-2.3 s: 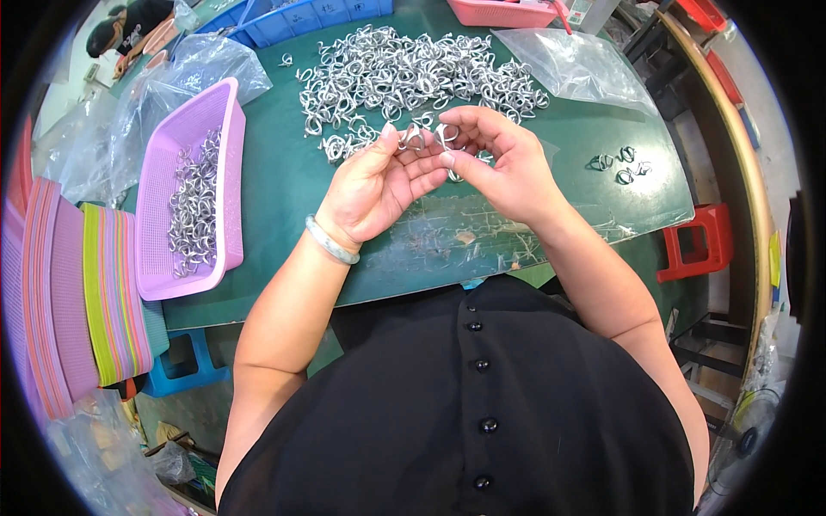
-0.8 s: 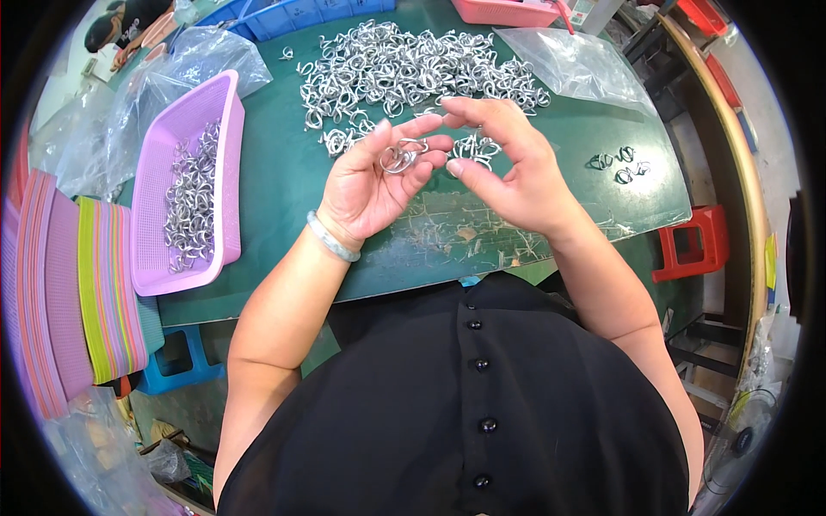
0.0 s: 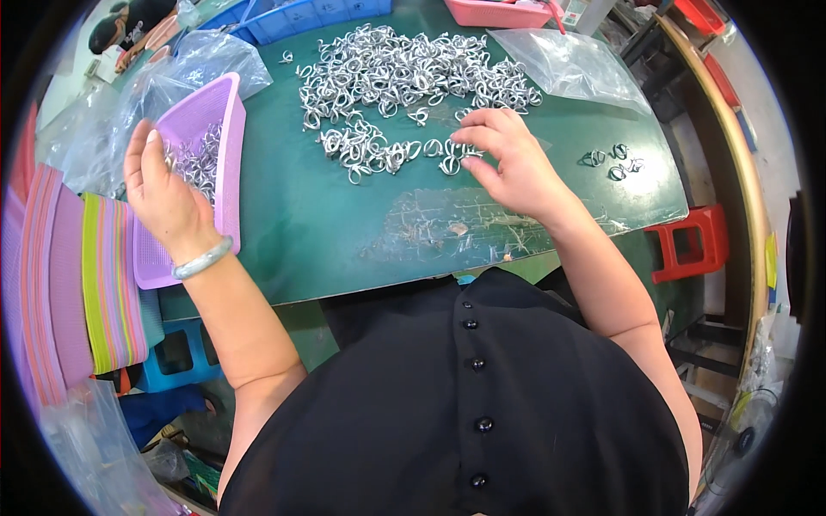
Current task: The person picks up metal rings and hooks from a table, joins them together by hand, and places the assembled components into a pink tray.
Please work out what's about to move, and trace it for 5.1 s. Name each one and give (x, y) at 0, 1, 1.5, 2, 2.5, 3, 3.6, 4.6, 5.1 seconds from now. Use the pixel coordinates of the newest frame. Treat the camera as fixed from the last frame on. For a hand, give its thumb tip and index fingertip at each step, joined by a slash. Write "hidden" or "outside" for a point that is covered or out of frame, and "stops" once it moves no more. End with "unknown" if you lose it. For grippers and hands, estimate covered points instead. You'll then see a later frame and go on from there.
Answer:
silver metal ring: hidden (442, 165) (462, 170) (466, 171) (459, 165) (454, 163) (470, 195) (289, 126) hidden
silver metal ring: hidden (471, 167) (481, 164) (486, 164) (493, 160) (485, 166) (478, 173) (292, 113) hidden
left hand: (154, 131)/(159, 113) (432, 148)/(436, 151) (447, 170)/(458, 142) (474, 190)/(470, 150) (468, 177)/(466, 141) (443, 164)/(464, 149) (467, 167)/(483, 182) (275, 108)/(307, 102) (322, 114)/(315, 87)
right hand: (471, 161)/(460, 139) (482, 180)/(477, 168) (494, 172)/(493, 164) (504, 175)/(502, 170) (510, 169)/(509, 157) (506, 172)/(503, 159) (491, 169)/(476, 162) (532, 202)/(524, 186) (624, 368)/(620, 342)

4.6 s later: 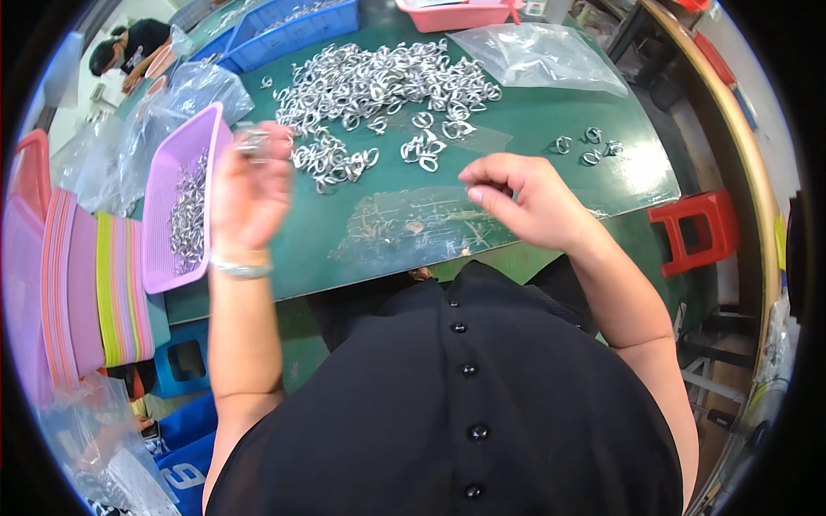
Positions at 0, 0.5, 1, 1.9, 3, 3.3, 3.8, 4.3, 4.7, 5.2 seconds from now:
silver metal ring: hidden hidden hidden (403, 106) (430, 196) (428, 194) (435, 192) (420, 189) stops
left hand: (240, 136)/(263, 128) (286, 135)/(279, 112) (413, 145)/(412, 131) (392, 106)/(396, 98) (420, 197)/(424, 187) (425, 198)/(425, 188) (435, 191)/(447, 166) (418, 177)/(439, 176) (415, 181)/(445, 186) (410, 182)/(449, 186)
right hand: (477, 194)/(469, 180) (567, 363)/(552, 333) (594, 349)/(600, 334) (508, 205)/(497, 184) (452, 177)/(448, 170) (455, 178)/(449, 172) (453, 182)/(449, 181) (458, 175)/(447, 173) (454, 179)/(446, 176) (454, 181)/(450, 181)

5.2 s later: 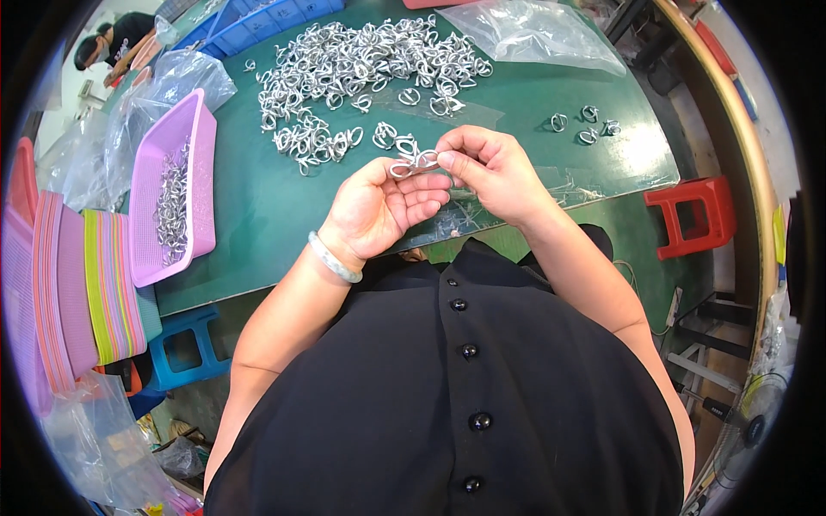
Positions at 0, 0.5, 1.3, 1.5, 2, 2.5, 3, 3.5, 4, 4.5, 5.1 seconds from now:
silver metal ring: (403, 169) (241, 157) hidden hidden hidden hidden hidden hidden hidden hidden hidden
silver metal ring: (423, 160) (248, 147) hidden hidden hidden hidden hidden hidden hidden hidden hidden
silver metal ring: hidden hidden (442, 101) (440, 109) (437, 135) (447, 157) (442, 154) (435, 156) (447, 167) (451, 170) (438, 169)
silver metal ring: hidden hidden (476, 129) (493, 134) (468, 144) (468, 152) (467, 153) (467, 158) (464, 164) (464, 167) (444, 154)
left hand: (396, 161)/(437, 165) (219, 136)/(247, 118) (443, 112)/(434, 103) (440, 109)/(433, 106) (420, 125)/(427, 128) (455, 172)/(438, 97) (447, 171)/(446, 154) (439, 160)/(449, 140) (445, 169)/(464, 143) (455, 161)/(471, 157) (424, 140)/(463, 160)
right hand: (442, 159)/(438, 159) (462, 138)/(459, 130) (482, 139)/(485, 136) (492, 145)/(492, 120) (472, 147)/(469, 114) (480, 154)/(486, 106) (483, 157)/(482, 146) (484, 158)/(486, 150) (479, 169)/(474, 148) (476, 166)/(469, 147) (483, 163)/(473, 150)

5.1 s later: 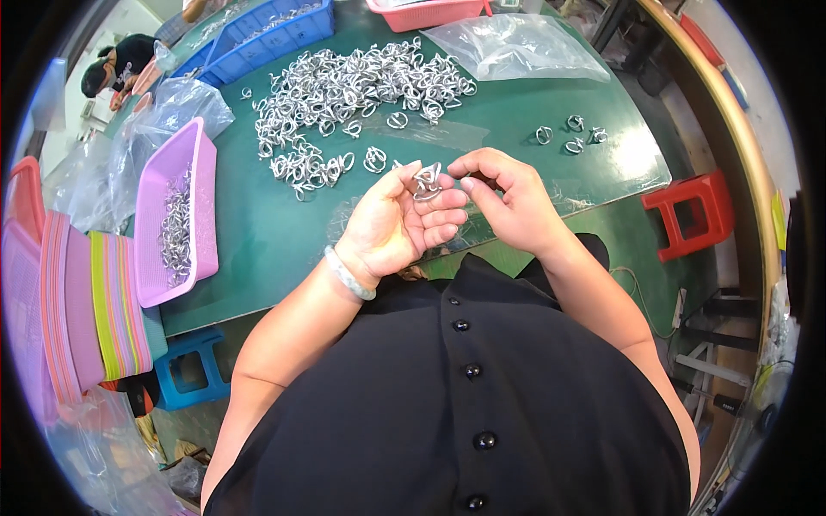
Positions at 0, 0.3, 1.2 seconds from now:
silver metal ring: (425, 190) (318, 174) hidden
silver metal ring: (430, 175) (323, 160) hidden
left hand: (411, 163)/(449, 180) (302, 152)/(340, 153) (345, 185)/(331, 159)
right hand: (468, 181)/(458, 170) (467, 184)/(459, 173) (402, 180)/(408, 165)

